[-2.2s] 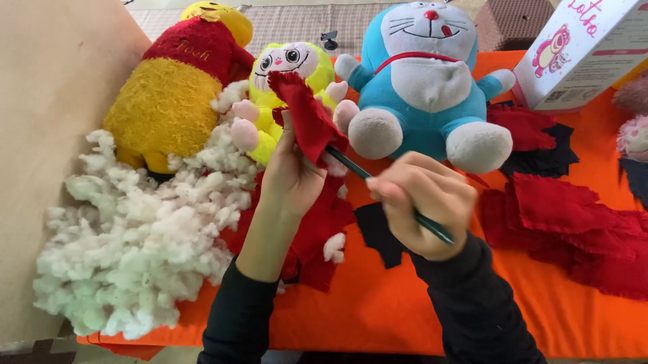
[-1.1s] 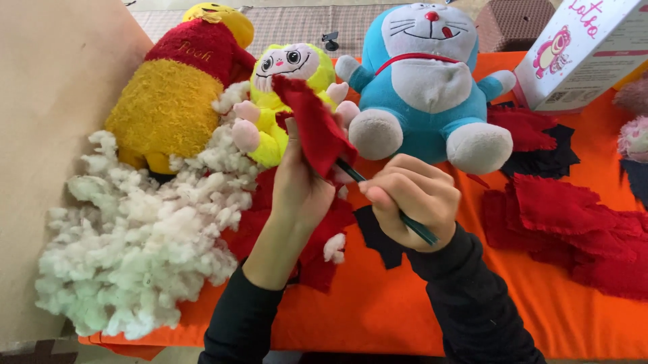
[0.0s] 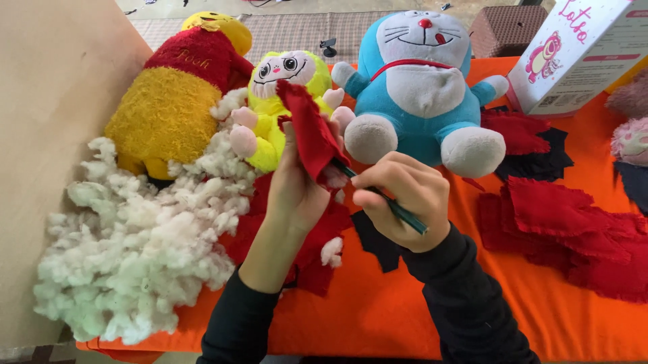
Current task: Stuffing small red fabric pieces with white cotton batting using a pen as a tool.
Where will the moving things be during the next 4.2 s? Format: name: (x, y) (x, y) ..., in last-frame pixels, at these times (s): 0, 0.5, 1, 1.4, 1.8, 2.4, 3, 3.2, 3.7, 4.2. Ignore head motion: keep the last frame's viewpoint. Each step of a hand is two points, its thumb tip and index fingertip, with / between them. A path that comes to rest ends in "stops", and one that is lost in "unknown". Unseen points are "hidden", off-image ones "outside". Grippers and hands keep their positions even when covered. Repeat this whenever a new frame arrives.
red stitched fabric pouch: (312, 131) (314, 139) (317, 122) (322, 112) (325, 113) (327, 118) (327, 123) (332, 123) (330, 129) (326, 125)
dark green pen: (377, 192) (374, 205) (406, 190) (494, 182) (502, 182) (474, 191) (421, 204) (436, 219) (415, 210) (422, 211)
left hand: (285, 122)/(320, 114) (284, 131)/(315, 118) (277, 121)/(309, 110) (294, 121)/(318, 103) (297, 123)/(320, 107) (304, 127)/(327, 108) (308, 128)/(333, 102) (312, 127)/(341, 110) (315, 134)/(341, 108) (304, 125)/(337, 107)
right hand: (354, 192)/(353, 188) (354, 200)/(345, 192) (403, 189)/(376, 176) (603, 194)/(536, 184) (555, 176)/(499, 173) (516, 191)/(472, 177) (428, 209)/(405, 190) (456, 241)/(432, 209) (410, 207)/(393, 189) (428, 213)/(404, 195)

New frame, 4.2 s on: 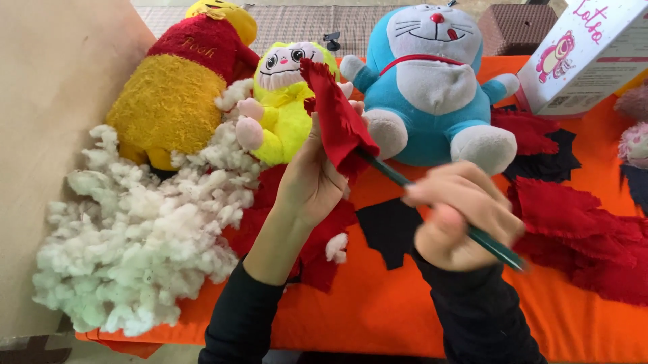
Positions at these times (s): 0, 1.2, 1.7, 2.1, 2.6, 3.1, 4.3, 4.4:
red stitched fabric pouch: (337, 119) (331, 114) (343, 119) (348, 121) (283, 88) (275, 88) (350, 116) (347, 116)
dark green pen: (438, 208) (473, 133) (466, 140) (467, 138) (511, 125) (348, 231) (439, 154) (433, 159)
small white cotton tuft: (336, 247) (336, 247) (336, 247) (336, 247) (336, 247) (334, 247) (396, 141) (389, 151)
left hand: (315, 118)/(349, 100) (329, 130)/(328, 104) (338, 134)/(341, 109) (346, 118)/(348, 118) (276, 90)/(282, 87) (262, 92)/(277, 94) (389, 157)/(388, 135) (377, 149)/(378, 136)
right hand: (447, 211)/(419, 192) (467, 128)/(484, 111) (486, 132)/(441, 131) (495, 135)/(445, 129) (583, 113)/(536, 121) (344, 245)/(332, 230) (408, 137)/(404, 122) (393, 138)/(392, 126)

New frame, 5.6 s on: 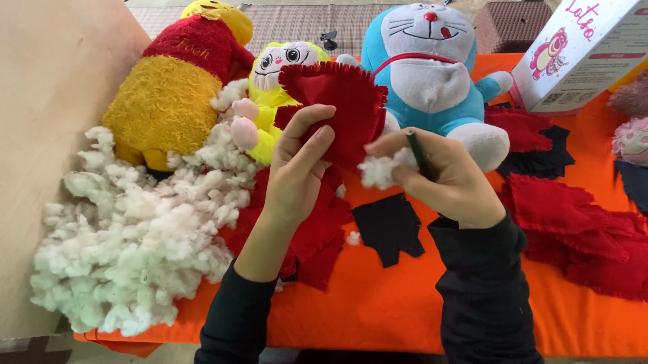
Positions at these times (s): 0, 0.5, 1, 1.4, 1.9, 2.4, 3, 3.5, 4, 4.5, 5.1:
red stitched fabric pouch: (337, 108) (333, 109) (339, 108) (335, 108) (341, 113) (359, 118) (375, 115) (341, 108) (375, 122) (354, 111) (366, 133)
dark green pen: (422, 162) (417, 160) (433, 161) (426, 161) (426, 161) (415, 136) (409, 140) (414, 147) (427, 151) (419, 147) (429, 143)
small white cotton tuft: (383, 169) (387, 163) (392, 146) (393, 151) (391, 150) hidden hidden (384, 140) (376, 136) (368, 131) hidden
left hand: (324, 129)/(331, 110) (317, 130)/(324, 121) (337, 134)/(344, 121) (332, 136)/(338, 128) (338, 135)/(346, 129) (368, 148)/(365, 117) (364, 147)/(364, 141) (367, 142)/(366, 136) (386, 159)/(379, 156) (360, 139)/(355, 132) (395, 170)/(393, 172)
right hand: (390, 167)/(368, 150) (405, 160)/(375, 147) (407, 142)/(385, 123) (398, 153)/(382, 137) (394, 149)/(382, 126) (392, 132)/(393, 136) (371, 137)/(390, 131) (377, 132)/(382, 120) (396, 133)/(406, 137) (379, 135)/(377, 126) (397, 144)/(400, 137)

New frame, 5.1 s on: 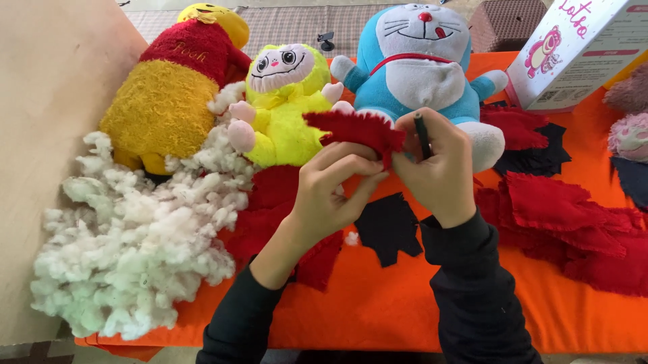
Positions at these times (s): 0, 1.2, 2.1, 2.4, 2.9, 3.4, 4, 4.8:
red stitched fabric pouch: (359, 132) (315, 118) (310, 118) (325, 125) (310, 117) (317, 123) (323, 121) (310, 120)
dark green pen: (423, 142) (447, 156) (437, 186) (414, 192) (409, 189) (418, 192) (422, 177) (446, 155)
left hand: (389, 169)/(387, 171) (292, 111)/(323, 96) (280, 105)/(321, 116) (304, 117)/(334, 126) (288, 114)/(319, 116) (295, 120)/(324, 122) (303, 115)/(330, 121) (293, 101)/(310, 107)
right hand: (392, 142)/(394, 136) (481, 143)/(439, 140) (453, 192)/(414, 171) (381, 173)/(373, 162) (391, 186)/(380, 166) (414, 192)/(392, 172) (417, 175)/(392, 160) (495, 147)/(440, 148)

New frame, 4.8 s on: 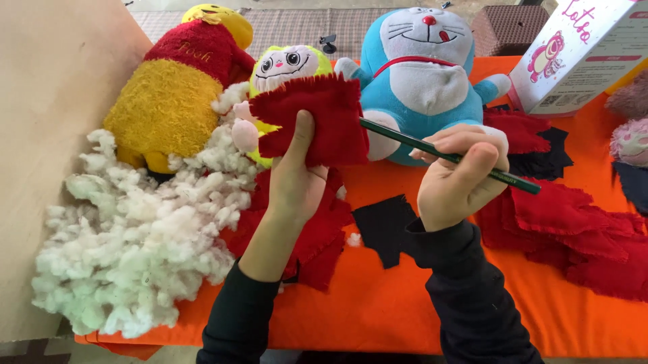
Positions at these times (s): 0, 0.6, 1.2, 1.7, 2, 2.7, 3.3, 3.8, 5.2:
red stitched fabric pouch: (314, 119) (305, 124) (303, 121) (324, 134) (321, 135) (335, 144) (339, 146) (361, 139) (352, 140)
dark green pen: (449, 156) (418, 155) (438, 167) (444, 171) (447, 168) (452, 169) (449, 174) (486, 149) (470, 142)
left hand: (298, 100)/(315, 106) (305, 116)/(309, 104) (285, 110)/(305, 103) (319, 121)/(326, 110) (319, 125)/(328, 117) (344, 137)/(340, 121) (352, 137)/(347, 124) (303, 135)/(319, 131) (336, 141)/(331, 107)
right hand: (498, 149)/(443, 150) (461, 153)/(415, 153) (472, 164)/(421, 159) (453, 156)/(411, 155) (463, 147)/(414, 162) (464, 147)/(417, 158) (457, 154)/(414, 159) (511, 129)/(458, 141) (475, 120)/(438, 131)

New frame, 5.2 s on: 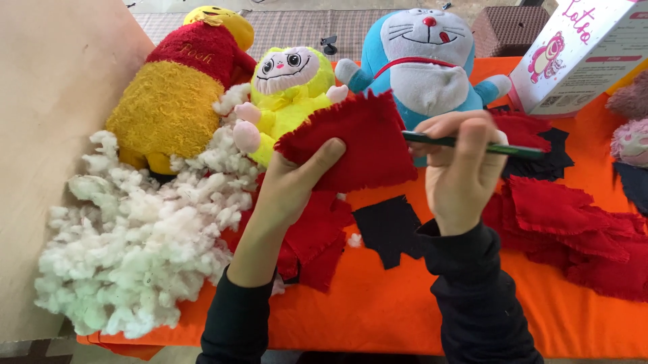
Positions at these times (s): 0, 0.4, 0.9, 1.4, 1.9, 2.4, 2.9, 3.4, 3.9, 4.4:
red stitched fabric pouch: (352, 143) (349, 149) (352, 152) (331, 140) (333, 112) (335, 113) (340, 122) (334, 118) (346, 118) (355, 129)
dark green pen: (470, 145) (466, 141) (439, 140) (440, 138) (479, 127) (471, 135) (459, 140) (455, 144) (477, 130) (477, 132)
left hand: (337, 143)/(332, 109) (341, 146)/(343, 120) (360, 147)/(358, 135) (319, 128)/(328, 114) (322, 135)/(319, 105) (331, 141)/(326, 110) (338, 148)/(334, 118) (341, 145)/(341, 124) (342, 143)/(340, 119) (350, 154)/(352, 132)
right hand: (475, 122)/(438, 133) (464, 113)/(424, 138) (422, 120)/(398, 148) (432, 116)/(406, 139) (494, 100)/(458, 122) (464, 114)/(437, 128) (453, 116)/(421, 137) (450, 115)/(415, 138) (489, 107)/(450, 125) (468, 108)/(429, 134)

